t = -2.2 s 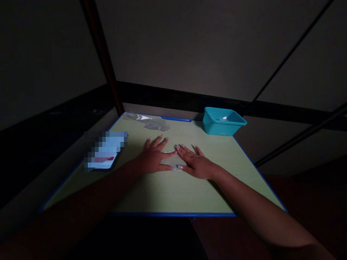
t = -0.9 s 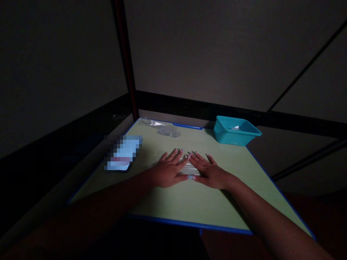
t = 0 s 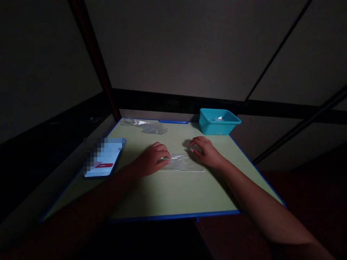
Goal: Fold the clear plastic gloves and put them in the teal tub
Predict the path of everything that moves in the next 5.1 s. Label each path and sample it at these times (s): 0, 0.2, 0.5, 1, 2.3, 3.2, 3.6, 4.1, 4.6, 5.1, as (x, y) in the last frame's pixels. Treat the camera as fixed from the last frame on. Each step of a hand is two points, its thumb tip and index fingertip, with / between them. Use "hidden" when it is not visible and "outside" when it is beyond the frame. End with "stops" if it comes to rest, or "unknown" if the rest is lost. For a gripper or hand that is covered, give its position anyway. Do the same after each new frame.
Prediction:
left hand: (170, 161)/(171, 161) (170, 164)/(172, 160) (170, 170)/(175, 160) (149, 131)/(155, 138) (158, 140)/(154, 143) (165, 147)/(155, 153) (162, 169)/(173, 171) (161, 169)/(171, 173) stops
right hand: (192, 150)/(189, 146) (191, 153)/(189, 152) (190, 155)/(188, 155) (182, 182)/(173, 175) (185, 165)/(179, 163) (185, 168)/(183, 171) (185, 170)/(175, 172) (187, 170)/(178, 174) (189, 168)/(182, 173) (189, 169)/(183, 174)

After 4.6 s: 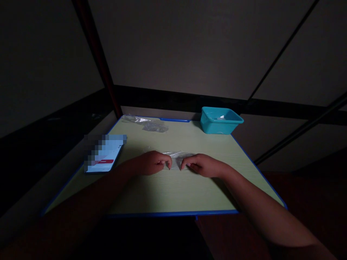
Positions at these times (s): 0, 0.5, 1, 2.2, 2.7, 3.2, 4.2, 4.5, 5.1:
left hand: (161, 166)/(168, 171) (160, 167)/(169, 170) (162, 167)/(167, 169) (173, 159)/(173, 160) (172, 165)/(180, 157) (172, 166)/(180, 157) (173, 167)/(181, 156) (173, 163)/(174, 161) (174, 167)/(178, 165)
right hand: (189, 166)/(181, 171) (189, 167)/(183, 172) (189, 172)/(188, 172) (197, 148)/(199, 150) (193, 154)/(198, 156) (194, 157)/(200, 159) (191, 151)/(190, 144) (190, 151)/(191, 146) (192, 148)/(192, 144)

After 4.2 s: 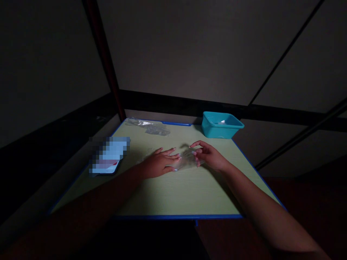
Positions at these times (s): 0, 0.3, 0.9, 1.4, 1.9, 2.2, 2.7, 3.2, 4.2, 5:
clear plastic glove: (179, 162) (178, 163) (179, 163) (183, 165) (184, 162) (183, 163) (182, 163) (180, 165) (176, 166) (171, 168)
left hand: (175, 170)/(182, 160) (174, 166)/(176, 165) (176, 170)/(179, 169) (179, 177)/(184, 171) (179, 177)/(184, 171) (179, 177)/(185, 170) (179, 179)/(186, 169) (178, 161)/(179, 162) (162, 136)/(171, 154) (166, 134)/(169, 150)
right hand: (193, 155)/(192, 148) (192, 155)/(192, 150) (194, 151)/(193, 148) (202, 144)/(192, 141) (187, 171)/(181, 153) (183, 164)/(183, 150) (184, 165)/(182, 153) (184, 165)/(181, 151) (175, 177)/(177, 146) (173, 182)/(168, 155)

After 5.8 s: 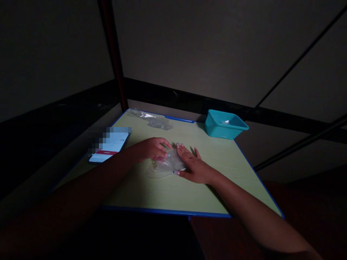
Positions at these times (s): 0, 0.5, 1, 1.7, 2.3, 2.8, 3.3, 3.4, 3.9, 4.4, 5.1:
clear plastic glove: (170, 163) (170, 163) (171, 159) (176, 159) (178, 163) (174, 162) (174, 162) (174, 162) (181, 165) (184, 165) (188, 167)
left hand: (170, 157)/(171, 149) (167, 159)/(171, 150) (172, 152)/(173, 144) (168, 143)/(167, 143) (174, 167)/(179, 149) (169, 162)/(166, 144) (169, 156)/(163, 151) (169, 158)/(163, 151) (172, 173)/(178, 155) (176, 175)/(184, 159) (183, 187)/(185, 172)
right hand: (177, 173)/(176, 146) (180, 169)/(177, 144) (179, 163)/(175, 144) (199, 143)/(201, 135) (189, 157)/(184, 143) (184, 164)/(181, 148) (192, 151)/(190, 146) (192, 151)/(190, 147) (198, 149)/(199, 152) (201, 163)/(205, 157) (204, 166)/(211, 167)

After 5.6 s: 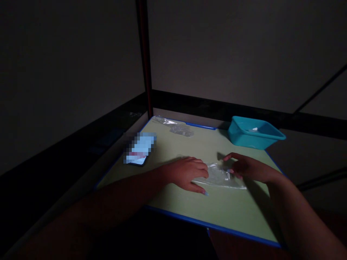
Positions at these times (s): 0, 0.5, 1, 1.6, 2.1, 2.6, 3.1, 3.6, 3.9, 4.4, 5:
clear plastic glove: (211, 175) (213, 170) (213, 170) (207, 168) (192, 167) (193, 169) (192, 168) (188, 168) (189, 168) (187, 168) (186, 167)
left hand: (206, 196)/(208, 181) (204, 194)/(210, 181) (205, 191)/(209, 181) (202, 191)/(212, 176) (200, 148)/(193, 159) (195, 164)/(192, 163) (190, 165)/(184, 167) (186, 163)/(178, 164) (187, 162)/(178, 164) (183, 159)/(176, 161) (186, 161)/(177, 161)
right hand: (230, 172)/(224, 163) (229, 161)/(226, 152) (227, 151)/(218, 147) (223, 165)/(207, 151) (214, 155)/(209, 151) (205, 161)/(198, 151) (202, 162)/(197, 155) (201, 165)/(195, 157) (202, 170)/(195, 154) (199, 169)/(194, 156) (203, 201)/(190, 176)

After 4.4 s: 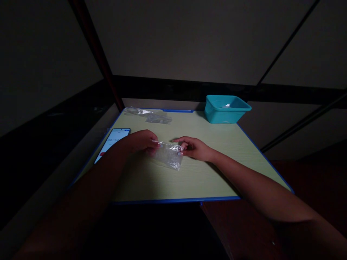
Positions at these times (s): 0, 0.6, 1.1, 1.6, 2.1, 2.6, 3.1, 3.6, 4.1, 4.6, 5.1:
clear plastic glove: (167, 155) (164, 155) (165, 156) (165, 156) (154, 151) (154, 151) (154, 151) (154, 151) (165, 161) (168, 160) (168, 161)
left hand: (162, 148)/(155, 151) (165, 149)/(156, 151) (161, 147)/(154, 149) (166, 140)/(163, 128) (192, 172)/(196, 148) (189, 165)/(189, 144) (170, 139)/(166, 127) (143, 114)/(157, 124) (176, 145)/(169, 154) (176, 142)/(172, 154) (175, 141)/(170, 153)
right hand: (179, 154)/(173, 142) (186, 182)/(170, 162) (186, 190)/(170, 170) (187, 191)/(169, 170) (188, 194)/(174, 174) (189, 195)/(171, 173) (189, 195)/(169, 170) (183, 181)/(169, 159) (185, 182)/(172, 170) (186, 179)/(179, 174) (185, 172)/(179, 166)

